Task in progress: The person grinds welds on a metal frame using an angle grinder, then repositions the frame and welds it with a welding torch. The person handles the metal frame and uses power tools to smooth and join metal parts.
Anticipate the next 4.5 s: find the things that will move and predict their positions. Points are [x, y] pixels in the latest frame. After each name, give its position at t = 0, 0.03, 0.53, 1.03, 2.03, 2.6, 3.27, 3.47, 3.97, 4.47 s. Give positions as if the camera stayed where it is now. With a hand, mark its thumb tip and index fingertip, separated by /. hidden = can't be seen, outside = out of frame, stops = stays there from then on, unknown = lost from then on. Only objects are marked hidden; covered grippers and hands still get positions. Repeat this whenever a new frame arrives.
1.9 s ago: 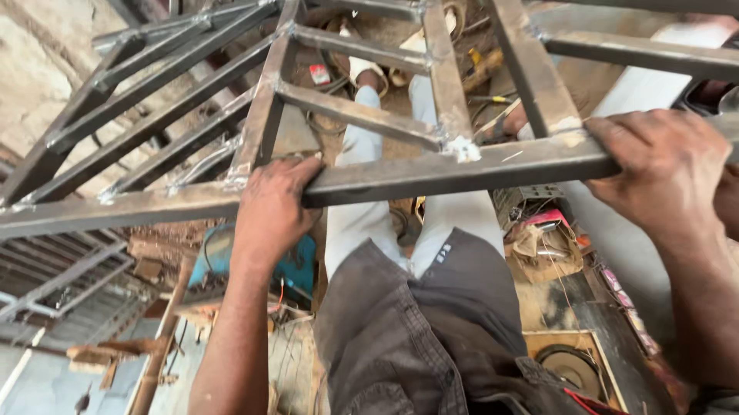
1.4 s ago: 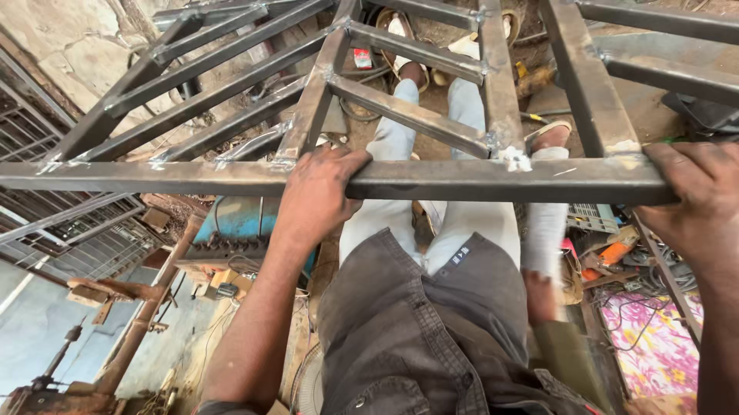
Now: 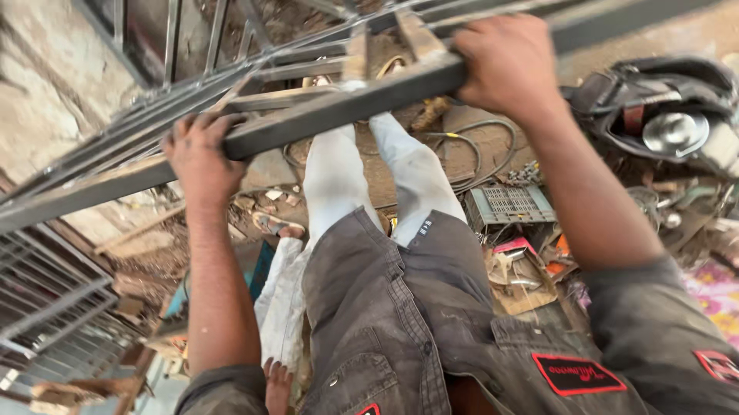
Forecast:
welded steel lattice frame: [356, 69] [355, 66] [321, 54] [467, 11] outside outside outside outside outside outside
left hand: [251, 153]/[236, 116] [252, 151]/[235, 116] [225, 120]/[204, 90] [244, 136]/[214, 104] [531, 169]/[501, 165] outside [679, 26]/[657, 56] outside/[560, 24] [571, 10]/[552, 56] [564, 51]/[560, 69]
right hand: [461, 76]/[465, 57] [463, 74]/[465, 55] [453, 40]/[449, 14] outside outside outside outside outside outside outside

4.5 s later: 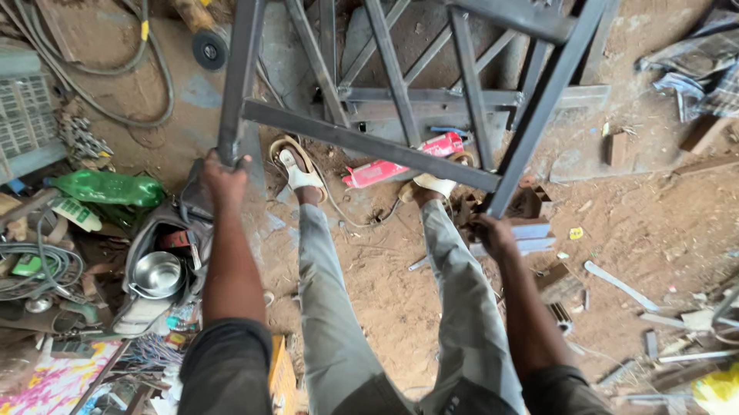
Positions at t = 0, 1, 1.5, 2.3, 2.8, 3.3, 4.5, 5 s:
welded steel lattice frame: [398, 75] [402, 108] [398, 113] [405, 119] outside stops
left hand: [249, 158]/[229, 156] [293, 141]/[276, 138] [287, 140]/[270, 137] [306, 141]/[287, 136] [326, 197]/[318, 193] [271, 336]/[272, 321] [361, 324]/[352, 307] [536, 318]/[522, 301]
right hand: [477, 216]/[473, 216] [456, 173]/[461, 170] [454, 174]/[466, 173] [473, 167]/[484, 166] [425, 219]/[435, 207] [559, 283]/[560, 269] [667, 380]/[655, 363] outside

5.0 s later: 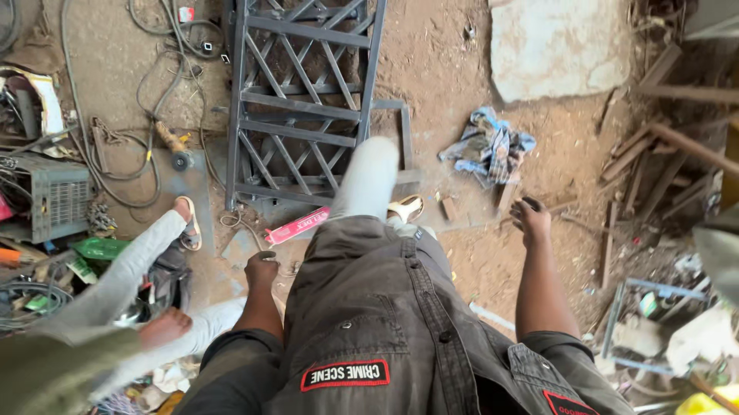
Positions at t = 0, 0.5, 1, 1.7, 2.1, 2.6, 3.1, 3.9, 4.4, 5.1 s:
left hand: [282, 258]/[276, 250] [361, 130]/[358, 126] outside outside outside outside outside outside outside outside
right hand: [514, 196]/[516, 192] [540, 79]/[540, 80] outside outside outside outside outside outside outside outside

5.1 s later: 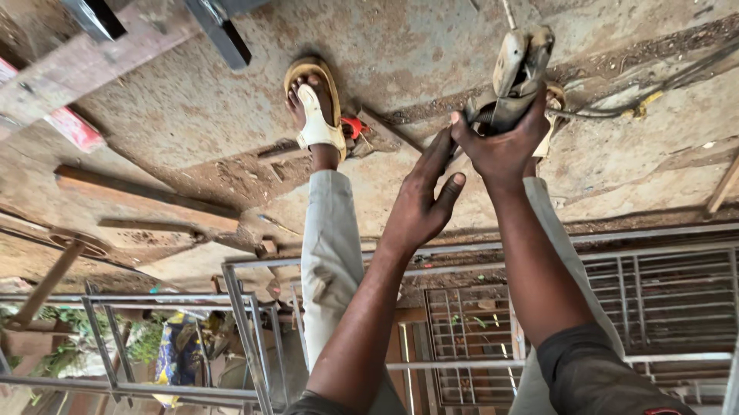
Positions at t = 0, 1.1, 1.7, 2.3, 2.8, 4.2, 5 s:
welding electrode holder with rod and cable: [514, 92] [510, 93] [509, 98] [500, 93] stops
left hand: [464, 175]/[448, 129] [473, 188]/[444, 132] [473, 189]/[443, 130] stops
right hand: [454, 120]/[523, 78] [450, 114]/[510, 75] [452, 114]/[523, 75] [448, 116]/[524, 77] [446, 118]/[496, 89] [443, 119]/[495, 84] [445, 122]/[495, 91]

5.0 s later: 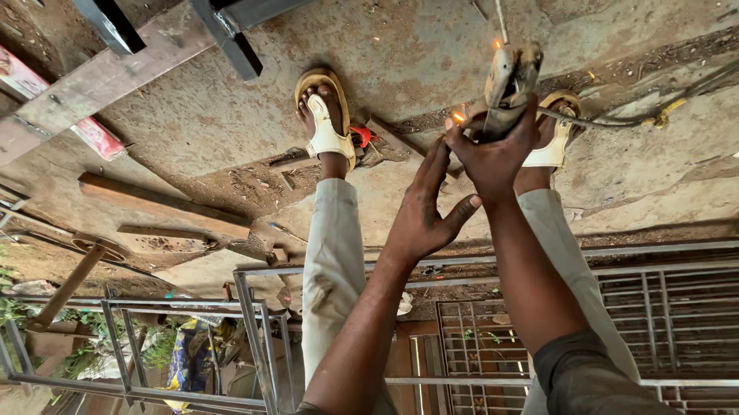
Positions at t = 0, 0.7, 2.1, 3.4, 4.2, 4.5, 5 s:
welding electrode holder with rod and cable: [505, 101] [507, 108] [499, 103] [498, 104] [502, 108] [473, 95] [367, 22]
left hand: [481, 200]/[444, 135] [471, 197]/[443, 140] [453, 152]/[454, 141] [454, 153]/[456, 143] [453, 160]/[450, 133] [449, 194]/[414, 146] [363, 141]/[327, 105]
right hand: [451, 127]/[502, 95] [453, 126]/[528, 92] [450, 127]/[497, 109] [450, 128]/[493, 110] [448, 132]/[502, 105] [422, 141]/[470, 87] [317, 93]/[357, 11]

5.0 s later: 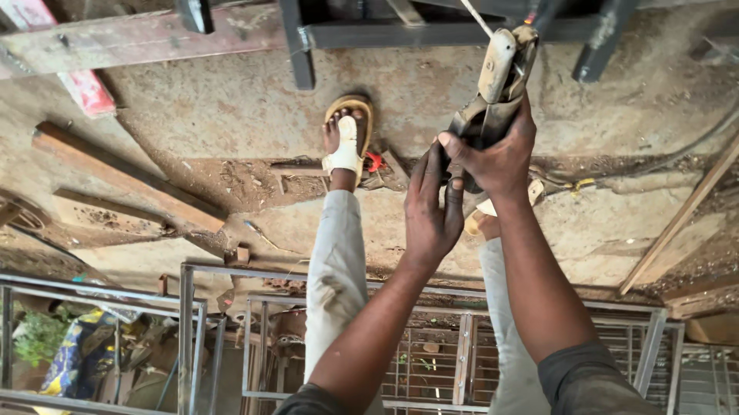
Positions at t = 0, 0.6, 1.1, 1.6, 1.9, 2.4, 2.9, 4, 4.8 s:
welding electrode holder with rod and cable: [497, 98] [288, 99] [236, 94] [379, 54] [394, 31] [397, 24] [407, 33] [402, 19] [404, 25]
left hand: [456, 178]/[432, 142] [301, 163]/[280, 141] [237, 152]/[227, 135] [339, 148]/[323, 103] [392, 146]/[355, 83] [395, 127]/[363, 76] [399, 128]/[369, 74] [403, 122]/[369, 72] [405, 122]/[371, 68]
right hand: [443, 135]/[488, 87] [265, 137]/[294, 96] [224, 129]/[246, 91] [370, 77]/[428, 16] [370, 50]/outside [372, 42]/outside [393, 56]/[417, 11] [372, 47]/outside [379, 53]/outside

